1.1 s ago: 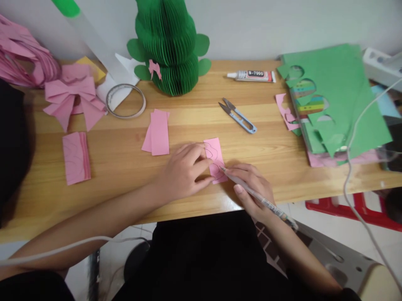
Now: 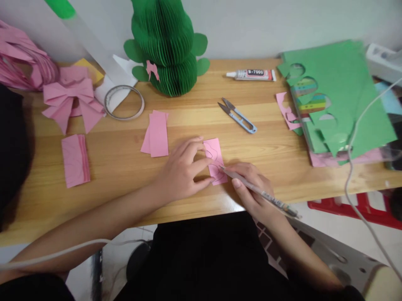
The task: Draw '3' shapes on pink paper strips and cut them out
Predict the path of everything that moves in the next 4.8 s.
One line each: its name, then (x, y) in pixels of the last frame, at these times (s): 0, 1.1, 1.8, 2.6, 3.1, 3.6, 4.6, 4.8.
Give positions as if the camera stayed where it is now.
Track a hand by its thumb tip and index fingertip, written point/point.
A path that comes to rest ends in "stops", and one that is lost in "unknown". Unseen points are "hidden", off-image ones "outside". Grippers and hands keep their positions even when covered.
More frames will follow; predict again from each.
clear ballpoint pen: (258, 191) (250, 174) (254, 173) (265, 175) (267, 177) (264, 178) (270, 173) (275, 172)
right hand: (232, 180)/(224, 172) (219, 168)/(212, 167) (223, 166)/(216, 166) (230, 165)/(226, 171) (231, 168)/(226, 174) (228, 170)/(224, 180) (242, 163)/(232, 165) (248, 158)/(239, 155)

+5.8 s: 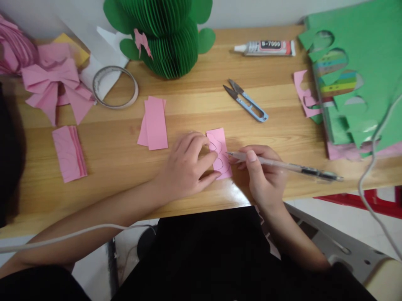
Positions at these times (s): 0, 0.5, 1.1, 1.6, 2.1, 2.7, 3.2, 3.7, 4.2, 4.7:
clear ballpoint pen: (283, 166) (283, 164) (282, 164) (283, 163) (282, 163) (271, 163) (271, 164) stops
left hand: (218, 169)/(213, 160) (218, 169)/(213, 160) (219, 169)/(214, 160) (222, 170)/(215, 158) (223, 170)/(214, 158) (222, 169)/(214, 158) (218, 167)/(217, 161) (219, 169)/(218, 158) (218, 169)/(220, 157) (219, 169)/(222, 154)
right hand: (246, 154)/(240, 153) (246, 153)/(239, 154) (244, 152)/(239, 153) (246, 151)/(240, 154) (244, 151)/(239, 154) (236, 153)/(230, 155) (237, 154)/(229, 156) stops

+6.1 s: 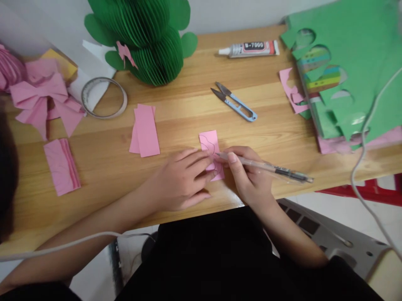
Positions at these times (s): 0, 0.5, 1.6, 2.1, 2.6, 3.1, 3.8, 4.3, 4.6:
clear ballpoint pen: (263, 166) (267, 159) (264, 157) (270, 164) (274, 176) (275, 182) (276, 183) stops
right hand: (228, 156)/(221, 155) (232, 153)/(225, 153) (227, 151)/(223, 158) (230, 155)/(227, 161) (232, 163)/(228, 166) (233, 166)/(228, 170) (235, 168)/(230, 167) (234, 167)/(229, 167) (234, 168)/(230, 171)

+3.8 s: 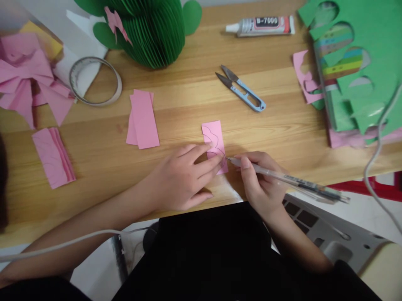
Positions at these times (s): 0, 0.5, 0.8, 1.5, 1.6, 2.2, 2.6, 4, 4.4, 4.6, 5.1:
clear ballpoint pen: (285, 178) (284, 179) (285, 181) (285, 181) (285, 181) (285, 185) (283, 186) (272, 193) (267, 192) stops
left hand: (213, 190)/(219, 166) (214, 187)/(217, 166) (215, 190)/(217, 167) (215, 189)/(218, 166) (216, 190)/(219, 166) (212, 166)/(220, 161) (220, 163)/(222, 157) stops
right hand: (240, 161)/(234, 160) (239, 161)/(233, 160) (240, 161)/(234, 164) (239, 161)/(234, 164) (239, 162)/(233, 164) (239, 165)/(232, 172) (237, 167)/(231, 172) (226, 173)/(224, 178) (222, 177)/(217, 178) stops

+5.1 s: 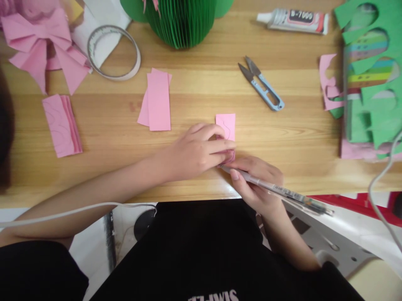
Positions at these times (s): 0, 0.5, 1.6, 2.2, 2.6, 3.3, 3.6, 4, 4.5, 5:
clear ballpoint pen: (274, 189) (277, 188) (290, 179) (284, 167) (289, 167) (247, 110) (308, 119) hidden (354, 57) (270, 99)
pink paper '3' template: (226, 142) (226, 142) (228, 145) (226, 146) (203, 184) (205, 184) (206, 184) (202, 172) stops
pink paper strip: (226, 139) (226, 139) (225, 141) (225, 141) (225, 141) (225, 141) (253, 144) (282, 134) (213, 84) (213, 94)
left hand: (230, 154)/(232, 151) (230, 154)/(233, 151) (223, 152)/(229, 121) (215, 135)/(212, 129) (197, 166)/(194, 159) (201, 158)/(205, 149) (205, 181)/(204, 159) (221, 168)/(223, 135) (207, 127)/(195, 116) (210, 132)/(197, 122)
right hand: (230, 171)/(225, 169) (232, 168)/(224, 169) (263, 156)/(258, 144) (267, 151)/(253, 142) (274, 153)/(257, 144) (235, 118)/(235, 101) (265, 121)/(276, 94) unknown

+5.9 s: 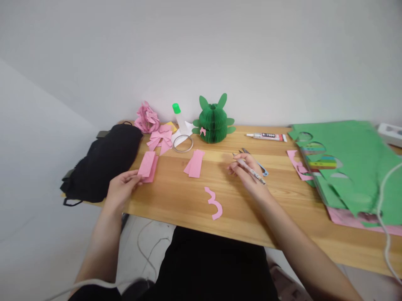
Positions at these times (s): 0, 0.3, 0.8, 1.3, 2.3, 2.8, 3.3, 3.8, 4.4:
clear ballpoint pen: (249, 169) (249, 167) (249, 168) (249, 168) (238, 189) (262, 193) (250, 196) (243, 201) (235, 197)
pink paper '3' template: (214, 202) (214, 202) (214, 202) (214, 202) (214, 202) (214, 206) (217, 208) (219, 210) (217, 214)
pink paper strip: (164, 165) (150, 166) (149, 167) (149, 169) stops
pink paper strip: (196, 164) (196, 164) (196, 164) (196, 164) (198, 161) (238, 192) (233, 189) stops
right hand: (231, 164)/(236, 159) (231, 166)/(236, 159) (233, 165)/(237, 158) (233, 165)/(237, 159) (222, 180)/(226, 175) (235, 187)/(243, 181) (240, 187)/(239, 180) (235, 198)/(228, 191) (230, 194)/(222, 184)

